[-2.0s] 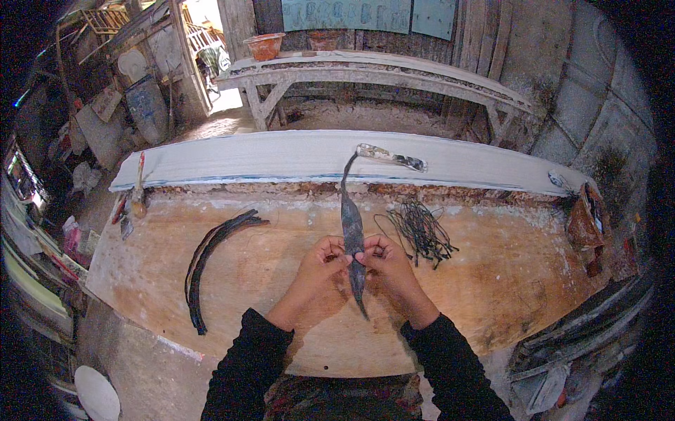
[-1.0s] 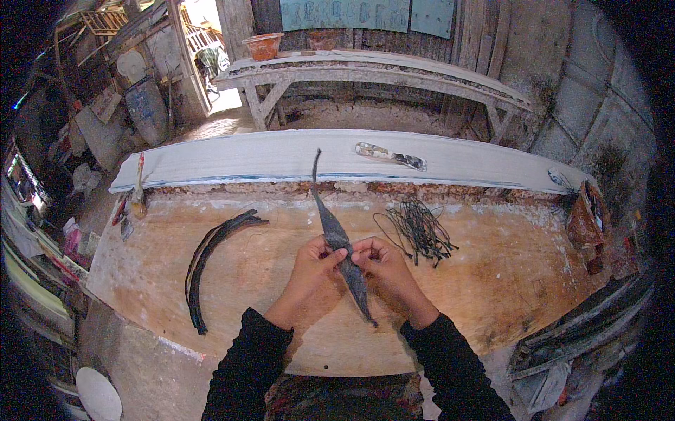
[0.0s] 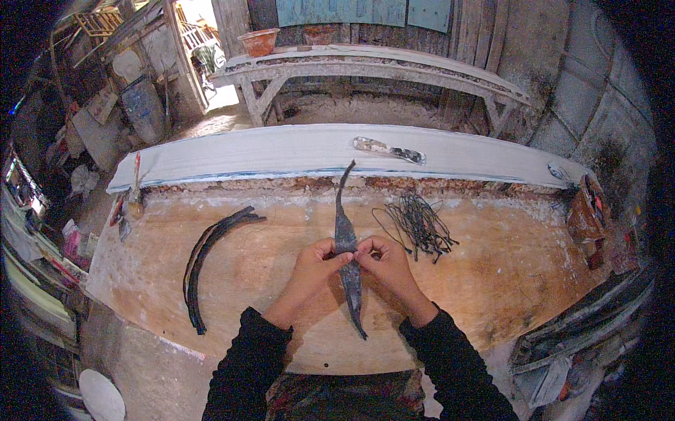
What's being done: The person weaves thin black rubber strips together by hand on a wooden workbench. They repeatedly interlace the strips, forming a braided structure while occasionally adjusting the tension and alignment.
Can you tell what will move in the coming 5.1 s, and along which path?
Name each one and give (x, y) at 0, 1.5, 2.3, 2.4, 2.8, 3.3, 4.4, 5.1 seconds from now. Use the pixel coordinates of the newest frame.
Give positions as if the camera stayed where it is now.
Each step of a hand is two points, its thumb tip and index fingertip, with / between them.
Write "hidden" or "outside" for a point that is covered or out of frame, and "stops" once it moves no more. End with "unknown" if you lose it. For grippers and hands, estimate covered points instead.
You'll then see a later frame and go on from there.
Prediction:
wide black rubber strip: (347, 248) (347, 266) (108, 273) (102, 286) (110, 282) (317, 241) (215, 226) (295, 221)
thin curved black rubber strip: hidden hidden (349, 261) (351, 260) (368, 246) (363, 240) (367, 243) (368, 247)
left hand: (351, 255)/(352, 252) (345, 262)/(352, 257) (74, 260)/(75, 247) (65, 270)/(67, 259) (78, 257)/(82, 252) (320, 237)/(326, 237) (202, 217)/(207, 216) (299, 227)/(292, 217)
right hand: (356, 254)/(357, 255) (357, 263)/(360, 267) (357, 261)/(361, 264) (357, 258)/(361, 260) (370, 249)/(375, 250) (368, 249)/(371, 255) (364, 254)/(369, 256) (362, 257)/(368, 257)

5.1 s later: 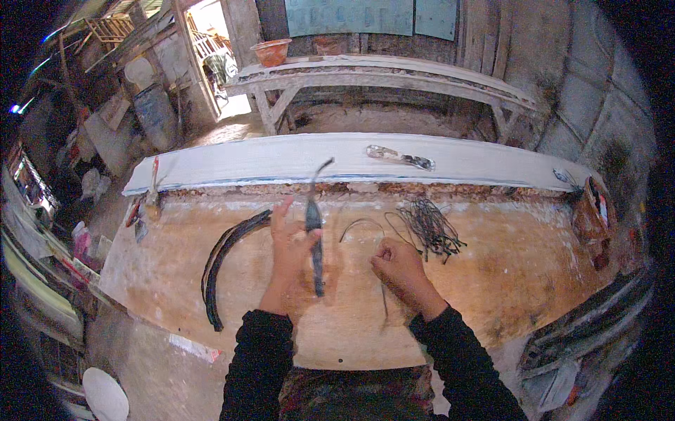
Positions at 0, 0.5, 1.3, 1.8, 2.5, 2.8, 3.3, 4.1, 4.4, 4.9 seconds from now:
wide black rubber strip: (313, 223) (300, 218) (361, 252) (361, 255) (364, 258) (362, 255) (359, 260) (238, 240) (164, 255) (114, 295)
thin curved black rubber strip: (382, 248) (379, 253) (392, 234) stops
narrow black rubber strip: hidden hidden hidden hidden hidden hidden hidden (366, 261) (374, 260) (385, 253)
left hand: (317, 229)/(311, 219) (306, 226)/(303, 228) (361, 261)/(360, 254) (361, 262)/(358, 262) (363, 266)/(368, 260) (361, 262)/(367, 259) (356, 260)/(359, 254) (205, 229)/(216, 221) (127, 231)/(134, 225) (86, 267)/(89, 267)
right hand: (376, 258)/(381, 258) (372, 254)/(373, 250) (367, 259)/(368, 262) (366, 262)/(367, 262) (366, 267)/(375, 266) (366, 265)/(372, 264) (367, 259)/(368, 264) (368, 268)/(375, 265) (374, 264)/(382, 263) (381, 255)/(388, 253)

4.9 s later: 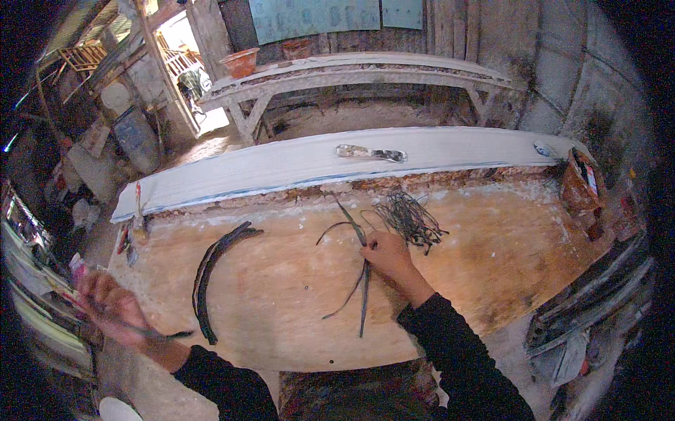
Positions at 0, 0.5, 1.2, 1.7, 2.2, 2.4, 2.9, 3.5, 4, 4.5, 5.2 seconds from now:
wide black rubber strip: (111, 318) (334, 255) (278, 236) (160, 264) (246, 226) (287, 235) (333, 252) (341, 253) (343, 257) (221, 246) (323, 240)
narrow black rubber strip: (366, 250) (358, 249) (359, 256) (376, 248) (365, 248) (359, 256) (346, 238) stops
left hand: (82, 295)/(85, 295) (328, 246)/(338, 242) (264, 225)/(262, 238) (147, 265)/(160, 274) (258, 236)/(251, 218) (289, 235)/(288, 231) (332, 256)/(329, 254) (339, 264)/(339, 262) (339, 263)/(342, 264) (185, 258)/(195, 240) (318, 248)/(319, 246)
right hand: (363, 253)/(370, 250) (361, 253)/(364, 251) (357, 257)/(363, 254) (376, 242)/(381, 241) (367, 247)/(373, 247) (356, 243)/(362, 241) (340, 261)/(337, 261) (345, 261)/(348, 261) (345, 263)/(351, 263) (348, 263)/(354, 261) (359, 246)/(360, 240)

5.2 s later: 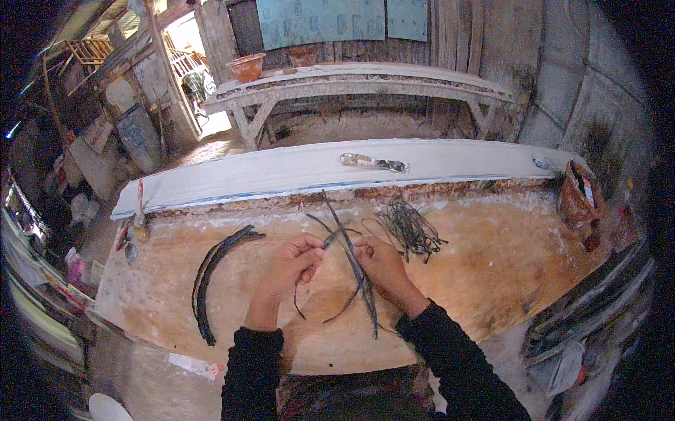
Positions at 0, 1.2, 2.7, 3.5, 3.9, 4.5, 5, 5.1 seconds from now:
wide black rubber strip: (325, 245) (346, 229) (337, 240) (339, 240) (322, 241) (326, 239) (316, 237) (317, 237)
thin black rubber strip: (353, 263) (333, 243) stops
left hand: (321, 253)/(320, 252) (298, 254)/(299, 249) (343, 268)/(347, 265) (345, 270)/(347, 266) (328, 256)/(334, 254) (329, 258)/(337, 256) (328, 255)/(333, 253) (333, 258)/(336, 255)
right hand: (358, 253)/(359, 247) (424, 215)/(405, 200) (346, 258)/(348, 258) (344, 261)/(347, 261) (343, 268)/(340, 258) (340, 279)/(334, 270) (346, 258)/(344, 259) (348, 255)/(345, 257)

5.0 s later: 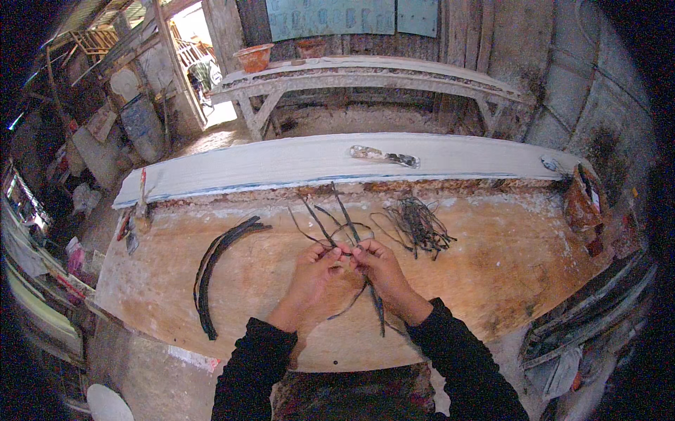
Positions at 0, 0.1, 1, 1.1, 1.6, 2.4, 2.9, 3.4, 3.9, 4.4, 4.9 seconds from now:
wide black rubber strip: (324, 230) (325, 231) (344, 225) (345, 225) (357, 231) (367, 241) (351, 245) (366, 235) (364, 235) (344, 244) (349, 250)
left hand: (336, 250)/(341, 247) (341, 252)/(345, 250) (339, 256)/(333, 252) (339, 255)/(333, 253) (344, 257)/(342, 254) (345, 259)/(346, 255) (350, 269)/(347, 252) (347, 264)/(332, 230) (346, 265)/(329, 228) (343, 256)/(336, 243) (348, 262)/(346, 253)

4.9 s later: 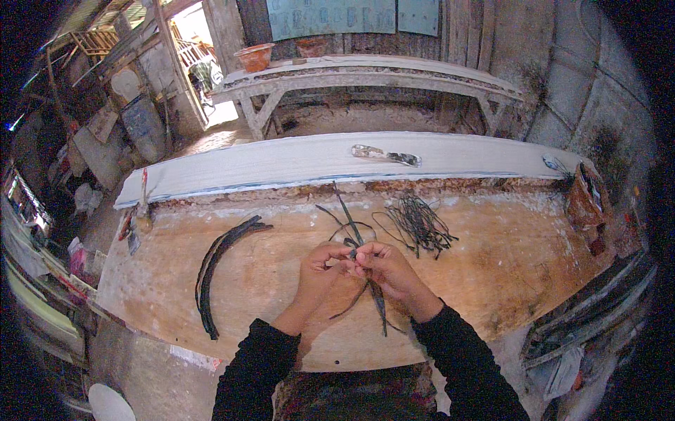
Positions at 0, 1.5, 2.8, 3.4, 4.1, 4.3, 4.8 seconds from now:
wide black rubber strip: (351, 249) (357, 284) (343, 258) (341, 254) (345, 247) (336, 254) (330, 251)
left hand: (350, 261)/(348, 252) (338, 279)/(341, 286) (338, 259)/(340, 252) (337, 251)/(338, 250) (336, 254)/(339, 245) (347, 259)/(348, 254) (333, 255)/(333, 257)
right hand: (359, 255)/(355, 257) (369, 276)/(371, 262) (353, 258)/(350, 252) (349, 260)/(349, 264) (353, 258)/(353, 264) (348, 260)/(347, 263) (343, 267)/(346, 267)

